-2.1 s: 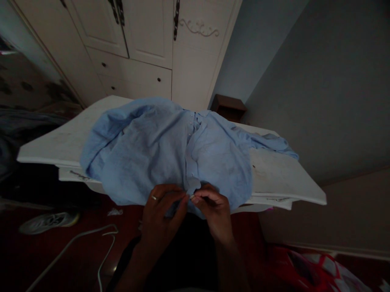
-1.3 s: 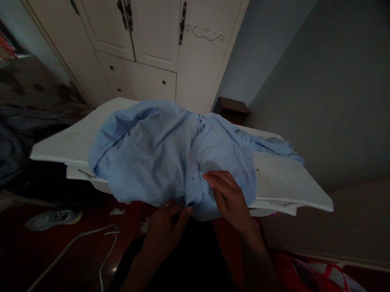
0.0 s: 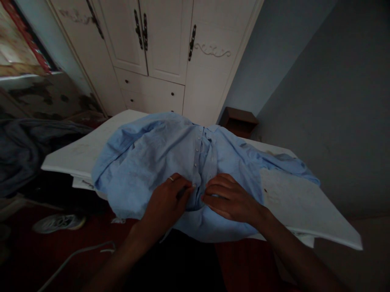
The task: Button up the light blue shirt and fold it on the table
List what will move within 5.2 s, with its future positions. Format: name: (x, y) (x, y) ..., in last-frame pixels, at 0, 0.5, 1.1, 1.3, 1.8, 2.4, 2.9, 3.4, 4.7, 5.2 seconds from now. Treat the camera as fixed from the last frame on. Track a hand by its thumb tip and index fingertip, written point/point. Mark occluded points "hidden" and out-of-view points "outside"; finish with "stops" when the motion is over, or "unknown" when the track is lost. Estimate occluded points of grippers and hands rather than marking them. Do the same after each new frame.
left hand: (192, 188)/(194, 190) (192, 188)/(195, 197) (196, 200)/(198, 191) (200, 204)/(200, 189) (194, 196)/(197, 191) (193, 189)/(195, 190) (193, 197)/(197, 192) stops
right hand: (207, 200)/(204, 203) (202, 189)/(202, 193) (202, 193)/(197, 190) (202, 193)/(198, 190) (200, 193)/(197, 190) (200, 186)/(195, 187) (203, 194)/(195, 185) (204, 189)/(198, 192) (206, 190)/(199, 191) (208, 188)/(200, 193)

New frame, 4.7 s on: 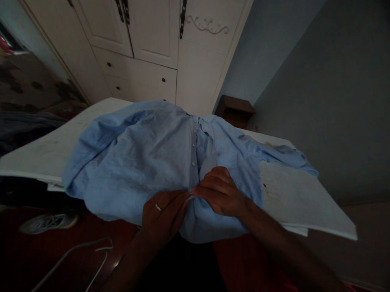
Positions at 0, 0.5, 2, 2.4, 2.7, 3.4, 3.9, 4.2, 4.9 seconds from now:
light blue button-up shirt: (193, 165) (193, 166) (188, 166) (189, 166) (188, 166) (186, 166) (185, 164) (185, 163) (188, 159)
left hand: (185, 202)/(189, 197) (187, 202)/(191, 198) (181, 195)/(186, 197) (184, 198)/(187, 195) (176, 202)/(181, 190) (149, 196)/(144, 172) (181, 165)/(186, 165) (182, 168)/(185, 172) (183, 162)/(188, 165)
right hand: (201, 192)/(193, 195) (203, 190)/(194, 196) (192, 201)/(187, 195) (195, 199)/(189, 193) (197, 206)/(195, 191) (239, 198)/(237, 181) (223, 167)/(210, 159) (196, 170)/(191, 166) (195, 164)/(193, 166)

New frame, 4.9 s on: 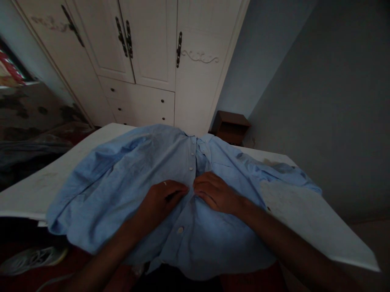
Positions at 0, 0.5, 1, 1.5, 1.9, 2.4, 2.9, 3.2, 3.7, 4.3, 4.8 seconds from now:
left hand: (184, 191)/(189, 193) (183, 192)/(188, 189) (185, 196)/(191, 192) (185, 198)/(186, 200) (182, 196)/(188, 195) (185, 194)/(192, 197) (189, 206)/(191, 195) (187, 201)/(191, 196) (187, 194)/(189, 198) (186, 194)/(190, 197) (190, 200)/(192, 197)

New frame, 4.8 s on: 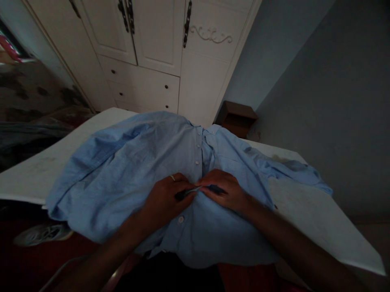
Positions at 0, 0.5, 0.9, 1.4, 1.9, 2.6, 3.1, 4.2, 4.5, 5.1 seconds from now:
left hand: (195, 193)/(197, 190) (191, 186)/(197, 192) (189, 182)/(192, 190) (197, 184)/(199, 189) (194, 183)/(200, 190) (197, 204)/(201, 191) (193, 187)/(200, 190) stops
right hand: (201, 190)/(199, 187) (201, 193)/(201, 197) (203, 193)/(200, 195) (203, 190)/(204, 194) (203, 188)/(203, 193) (201, 190)/(201, 189) (198, 187)/(198, 184) stops

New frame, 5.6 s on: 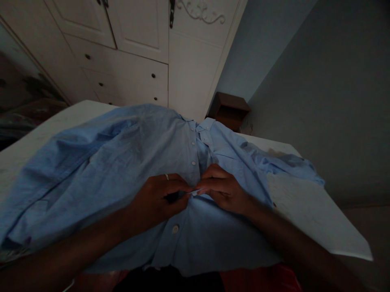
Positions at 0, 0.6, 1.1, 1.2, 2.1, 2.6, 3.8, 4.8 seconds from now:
light blue button-up shirt: (192, 184) (191, 184) (191, 184) (190, 185) (189, 187) (187, 189) (191, 196) (185, 199)
left hand: (190, 194)/(195, 194) (189, 192)/(188, 195) (186, 191)/(187, 194) (186, 191)/(185, 196) (186, 199)/(184, 202) (171, 188)/(179, 174) (145, 185)/(140, 164) (166, 286)/(170, 276)
right hand: (202, 189)/(196, 195) (198, 184)/(193, 183) (191, 195)/(195, 194) (191, 196)/(193, 196) (192, 201)/(190, 196) (211, 215)/(210, 191) (277, 194)/(273, 194) (188, 169)/(184, 167)

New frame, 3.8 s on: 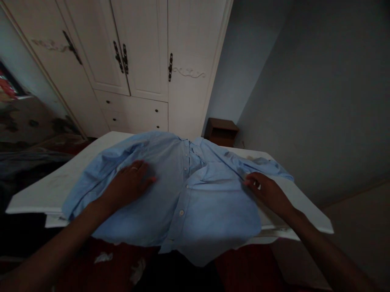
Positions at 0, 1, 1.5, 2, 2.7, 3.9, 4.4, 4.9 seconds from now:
left hand: (155, 179)/(151, 168) (170, 246)/(173, 249) unknown
right hand: (245, 182)/(245, 183) (184, 171)/(181, 170) (192, 163)/(190, 166) (186, 177)/(183, 173) (187, 173)/(186, 174) (190, 171)/(186, 172) (190, 170)/(189, 173) (191, 170)/(191, 173)

